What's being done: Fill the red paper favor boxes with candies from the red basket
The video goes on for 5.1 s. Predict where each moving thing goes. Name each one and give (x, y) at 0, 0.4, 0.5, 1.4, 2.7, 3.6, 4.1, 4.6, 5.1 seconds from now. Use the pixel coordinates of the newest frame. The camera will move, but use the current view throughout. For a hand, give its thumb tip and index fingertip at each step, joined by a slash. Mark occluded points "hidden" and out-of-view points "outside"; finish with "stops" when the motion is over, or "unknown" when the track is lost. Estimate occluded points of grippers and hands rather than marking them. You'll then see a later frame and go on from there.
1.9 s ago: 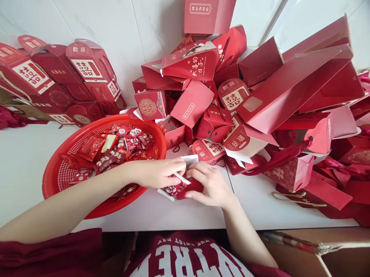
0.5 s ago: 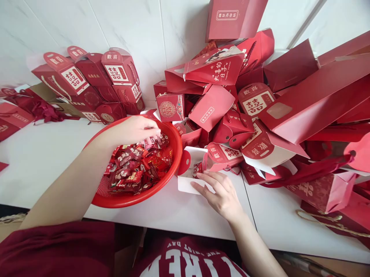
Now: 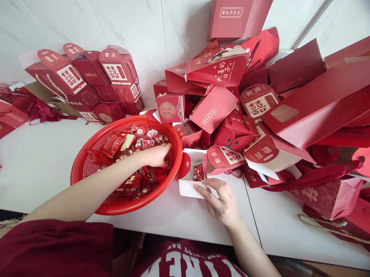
red plastic candy basket: (127, 165) (127, 165) (127, 165) (127, 165) (127, 165) (140, 165) (136, 170) stops
small orange-red wrapped candy: hidden hidden (165, 154) (196, 153) (191, 172) hidden hidden hidden hidden
left hand: (171, 168)/(175, 151) (168, 162)/(170, 158) (167, 159)/(167, 159) (192, 154)/(196, 153) (190, 165)/(194, 157) (128, 132)/(115, 134) (133, 123)/(133, 135) (132, 138)/(131, 141) unknown
right hand: (209, 189)/(196, 186) (210, 191)/(197, 184) (212, 190)/(198, 183) (203, 200)/(198, 179) (207, 188)/(204, 180) (211, 189)/(207, 185) stops

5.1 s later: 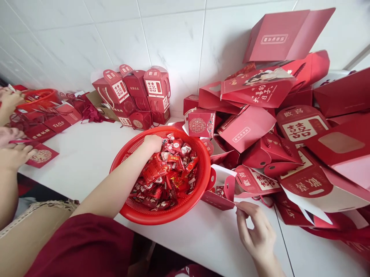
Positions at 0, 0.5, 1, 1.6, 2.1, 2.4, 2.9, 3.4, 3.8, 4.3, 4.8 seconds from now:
square cream candy packet: hidden hidden hidden hidden hidden (174, 151) (171, 145) (174, 144) (191, 136) (212, 147) (212, 149)

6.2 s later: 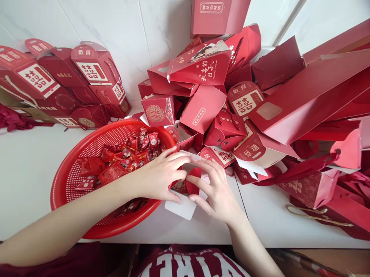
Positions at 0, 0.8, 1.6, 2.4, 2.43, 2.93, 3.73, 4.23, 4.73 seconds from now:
small red favor box with flaps: (185, 185) (193, 176) (192, 175) (195, 176) (195, 176) (191, 177) (206, 207) (156, 151) (65, 100)
left hand: (185, 202)/(186, 182) (180, 200)/(177, 177) (181, 185)/(180, 175) (184, 189)/(192, 175) (184, 188)/(193, 174) (185, 182)/(194, 164) (200, 193)/(213, 163) (147, 133)/(156, 111) (72, 87)/(44, 81)
right hand: (190, 198)/(188, 182) (214, 183)/(215, 189) (206, 198)/(210, 190) (208, 180)/(214, 168) (208, 180)/(213, 168) (197, 191)/(195, 181) (231, 179)/(228, 174) (224, 180)/(223, 175) (220, 179)/(218, 176)

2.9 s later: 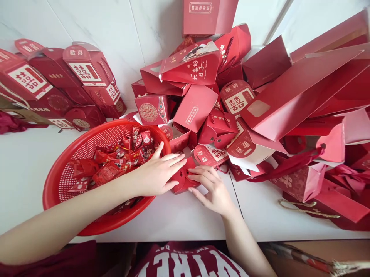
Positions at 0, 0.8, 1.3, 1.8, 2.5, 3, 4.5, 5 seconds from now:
small red favor box with flaps: (184, 175) (192, 199) (139, 153) (54, 101) (70, 108) hidden (64, 107) (64, 107)
red favor box with rope handle: (152, 110) (152, 110) (152, 110) (152, 110) (152, 110) (152, 110) (149, 112) (206, 167)
left hand: (179, 180)/(188, 163) (191, 190)/(204, 160) (135, 132)/(146, 111) (64, 88)/(35, 83) (91, 111)/(78, 96) unknown
right hand: (191, 189)/(188, 179) (223, 177)/(220, 171) (217, 177)/(215, 173) (212, 176)/(210, 174) (208, 176)/(205, 173) (207, 177)/(203, 175) (205, 180)/(202, 178) (201, 204)/(228, 187)

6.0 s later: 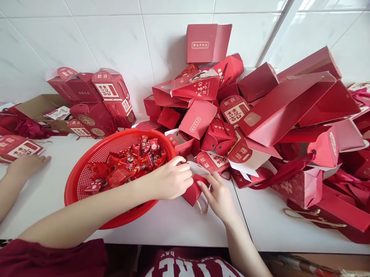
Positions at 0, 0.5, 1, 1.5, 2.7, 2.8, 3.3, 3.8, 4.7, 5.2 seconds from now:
red favor box with rope handle: (195, 185) (193, 185) (194, 186) (198, 187) (202, 184) (201, 181) (197, 180) (198, 181) (188, 181) (188, 181)
left hand: (189, 180)/(183, 184) (186, 172)/(191, 170) (183, 201)/(195, 169) (185, 182)/(195, 183) (187, 185)/(189, 188) (186, 181)/(182, 189) (180, 169)/(174, 178) (175, 169)/(170, 177) (163, 166)/(157, 161) (174, 148)/(176, 147)
right hand: (201, 182)/(198, 180) (207, 188)/(201, 185) (212, 187)/(210, 188) (215, 185)/(210, 185) (216, 182)/(213, 183) (218, 182)/(214, 183) (212, 190)/(207, 189) (212, 193)/(210, 194) (218, 189)/(216, 185) (197, 195)/(193, 186)

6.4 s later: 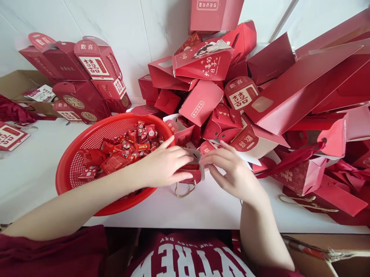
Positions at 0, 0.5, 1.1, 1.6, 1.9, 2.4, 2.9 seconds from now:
red favor box with rope handle: (190, 168) (187, 166) (184, 165) (190, 171) (190, 173) (185, 183) (186, 175)
red and gold striped snack packet: (190, 162) hidden hidden (190, 172) stops
red and white jujube candy packet: hidden hidden (152, 141) (162, 135) (191, 138) (192, 170) (186, 173)
left hand: (192, 175)/(196, 162) (190, 187)/(194, 183) (200, 179)/(205, 180) (191, 187)/(198, 187) (188, 176)/(187, 185) (178, 184)/(181, 186) (179, 187)/(178, 191)
right hand: (210, 165)/(200, 165) (160, 143)/(150, 149) (158, 152)/(153, 153) (165, 128)/(163, 133) (197, 128)/(196, 131) (186, 156)/(182, 161) (144, 142)/(142, 148)

